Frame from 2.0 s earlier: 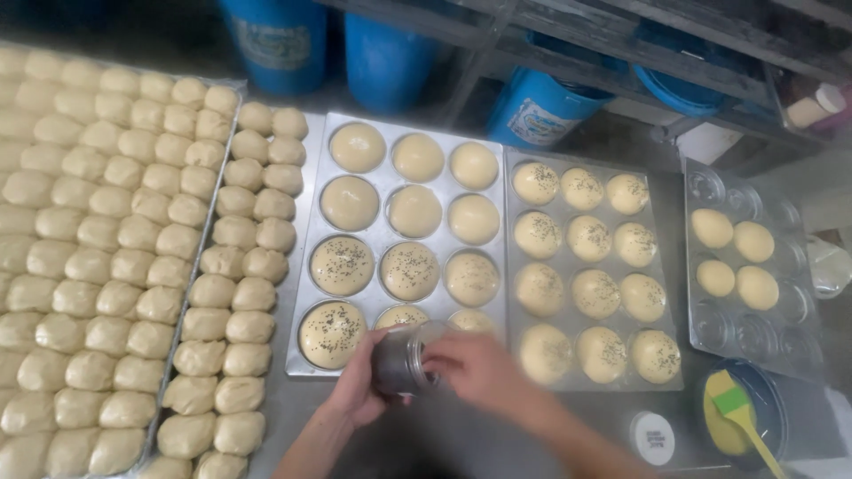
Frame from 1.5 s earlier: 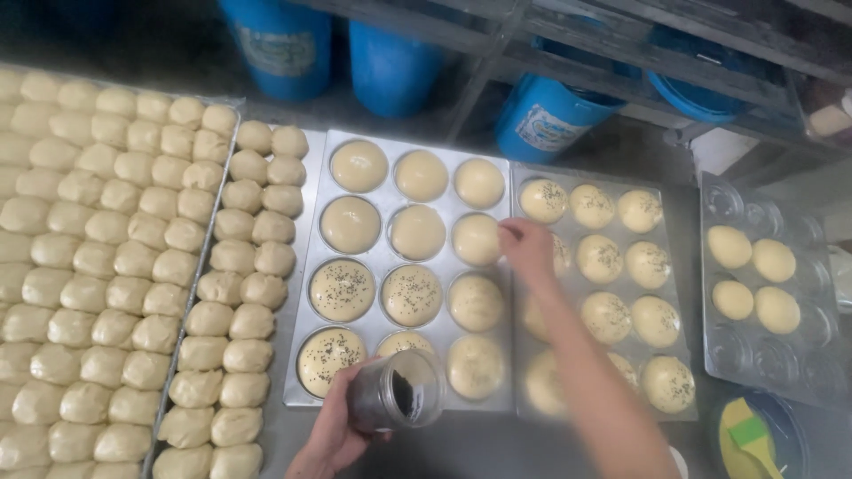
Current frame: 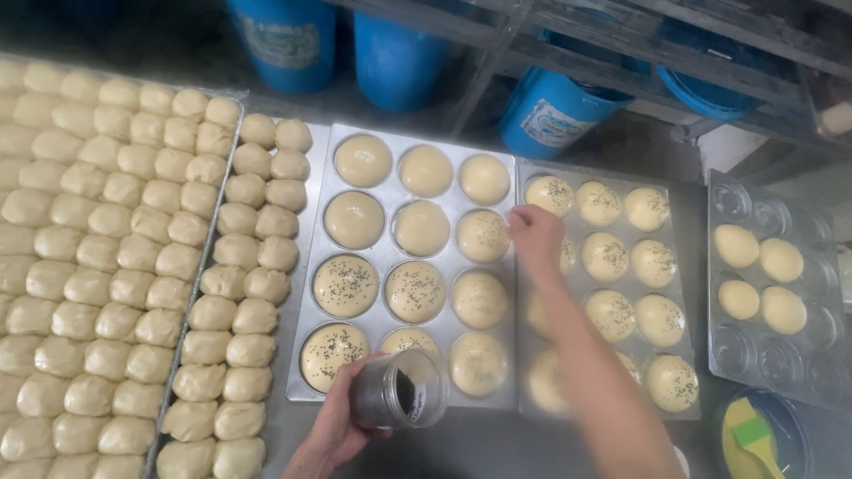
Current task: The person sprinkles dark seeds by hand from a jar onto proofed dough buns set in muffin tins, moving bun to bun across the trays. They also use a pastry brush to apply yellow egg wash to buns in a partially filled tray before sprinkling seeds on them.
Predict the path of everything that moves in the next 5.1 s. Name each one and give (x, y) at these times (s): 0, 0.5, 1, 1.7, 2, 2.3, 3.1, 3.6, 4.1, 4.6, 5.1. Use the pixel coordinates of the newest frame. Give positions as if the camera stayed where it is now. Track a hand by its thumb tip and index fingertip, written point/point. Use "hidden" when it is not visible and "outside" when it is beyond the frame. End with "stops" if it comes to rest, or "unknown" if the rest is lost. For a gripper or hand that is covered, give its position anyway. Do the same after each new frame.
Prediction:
clear jar of dark seeds: (398, 391) (403, 388) (377, 395) (377, 393) (379, 393) (380, 389) (375, 391) (352, 383) (335, 393) stops
left hand: (356, 362)/(385, 357) (363, 358)/(392, 355) (332, 369)/(365, 363) (335, 367)/(366, 360) (337, 364)/(369, 358) (337, 364)/(368, 357) (342, 358)/(376, 350) (307, 362)/(341, 350) (286, 375)/(322, 360) stops
right hand: (508, 216)/(510, 214) (463, 229)/(466, 223) (457, 216)/(462, 208) (446, 201)/(446, 188) (448, 211)/(451, 208) (451, 217)/(443, 205) (406, 414)/(382, 414) (380, 228)/(378, 219) (380, 198)/(381, 191) (363, 203)/(363, 196) (383, 193)/(388, 188)

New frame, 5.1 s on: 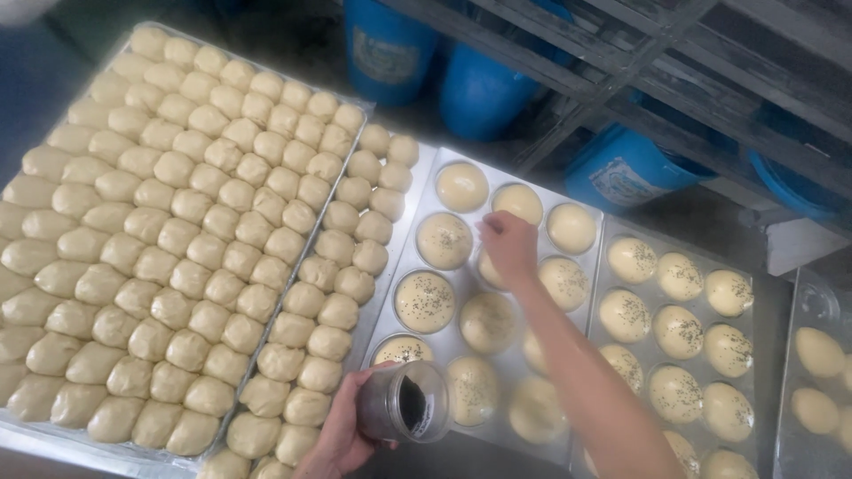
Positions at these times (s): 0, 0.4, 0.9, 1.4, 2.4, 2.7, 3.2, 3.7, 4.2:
clear jar of dark seeds: (403, 403) (405, 404) (408, 405) (402, 405) (434, 395) (457, 363) (452, 381) (457, 379) (449, 381)
left hand: (364, 372)/(396, 367) (368, 370)/(401, 364) (369, 371)/(403, 367) (364, 375)/(397, 366) (414, 354)/(435, 355) (428, 331)/(451, 329) (418, 346)/(438, 347) (422, 345)/(441, 344) (414, 345)/(431, 346)
right hand: (481, 222)/(486, 218) (464, 219)/(462, 209) (473, 225)/(472, 218) (459, 238)/(458, 234) (439, 422)/(434, 406) (494, 367)/(491, 353) (598, 218)/(599, 213) (605, 219)/(609, 214) (617, 216)/(621, 213)

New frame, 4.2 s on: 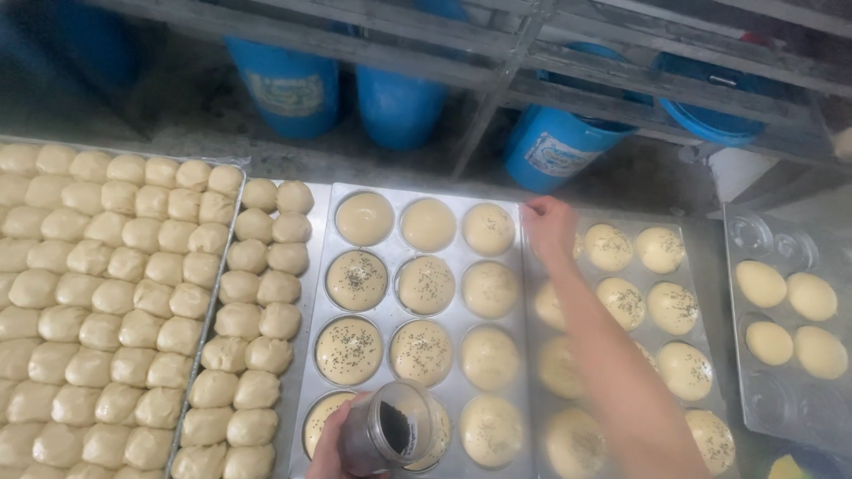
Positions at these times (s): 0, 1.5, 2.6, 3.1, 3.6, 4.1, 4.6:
clear jar of dark seeds: (390, 428) (381, 427) (367, 412) (389, 423) (368, 414) (355, 426) (359, 426)
left hand: (342, 403)/(366, 394) (335, 405)/(363, 391) (332, 384)/(358, 378) (353, 394)/(378, 384) (321, 398)/(349, 383) (304, 412)/(334, 396) (309, 411)/(340, 396)
right hand: (523, 208)/(528, 203) (442, 202)/(441, 194) (400, 411)/(381, 409) (397, 443)/(387, 433) (391, 214)/(392, 208) (388, 185)/(388, 175) (374, 189)/(375, 178)

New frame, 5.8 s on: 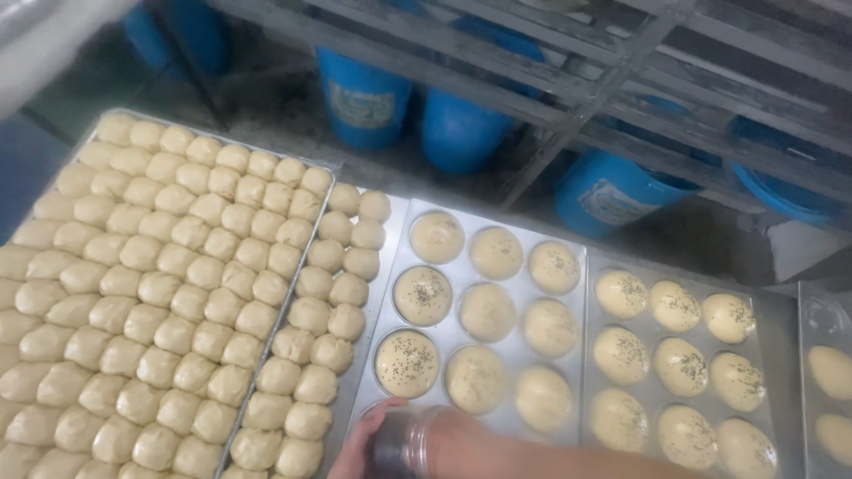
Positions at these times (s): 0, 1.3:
clear jar of dark seeds: (406, 444) (388, 427)
left hand: (377, 413)/(401, 402) (343, 407)/(368, 397)
right hand: (426, 460)/(396, 456) (443, 219)/(446, 215)

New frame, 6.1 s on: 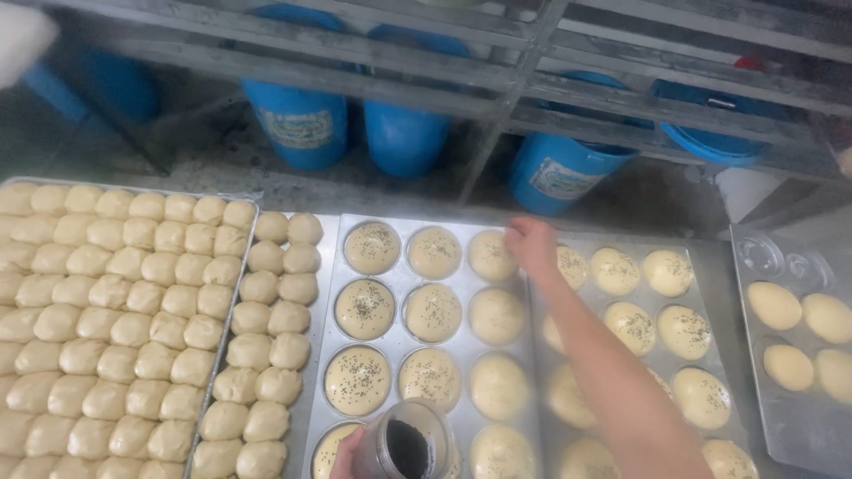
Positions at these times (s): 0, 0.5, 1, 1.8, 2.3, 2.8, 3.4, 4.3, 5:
clear jar of dark seeds: hidden hidden (407, 466) outside outside outside outside outside outside
right hand: (509, 231)/(514, 220) (505, 247)/(506, 232) (478, 392)/(473, 382) outside outside unknown

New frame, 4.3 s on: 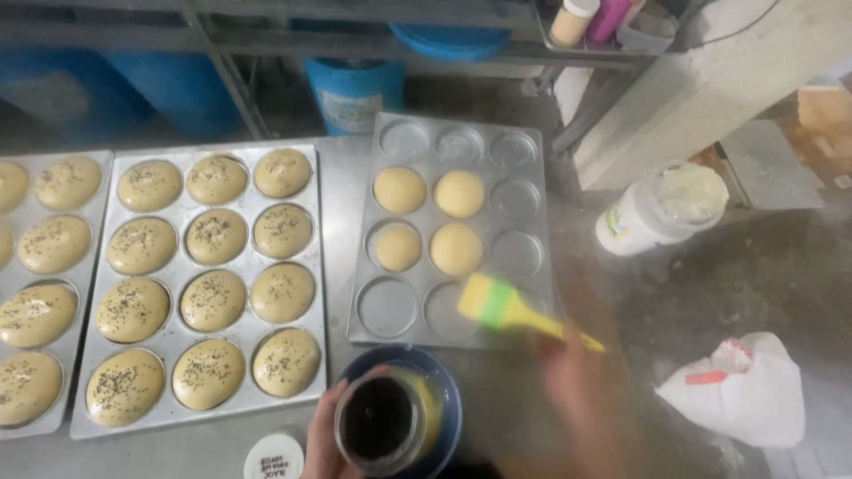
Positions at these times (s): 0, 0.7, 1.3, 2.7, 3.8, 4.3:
clear jar of dark seeds: (379, 419) (378, 426) (394, 430) (363, 415) (350, 415) (335, 401)
yellow and green pastry brush: (519, 315) (493, 238) (475, 246) (431, 415) (509, 212) (466, 191)
left hand: (342, 381)/(383, 369) (332, 396)/(372, 380) (350, 402)/(389, 387) (318, 390)/(361, 367) (301, 388)/(344, 367) (290, 385)/(333, 367)
right hand: (548, 340)/(548, 338) (514, 260)/(510, 243) (494, 277)/(480, 253) (455, 397)/(451, 411) (549, 212)/(538, 213) (487, 210)/(468, 198)

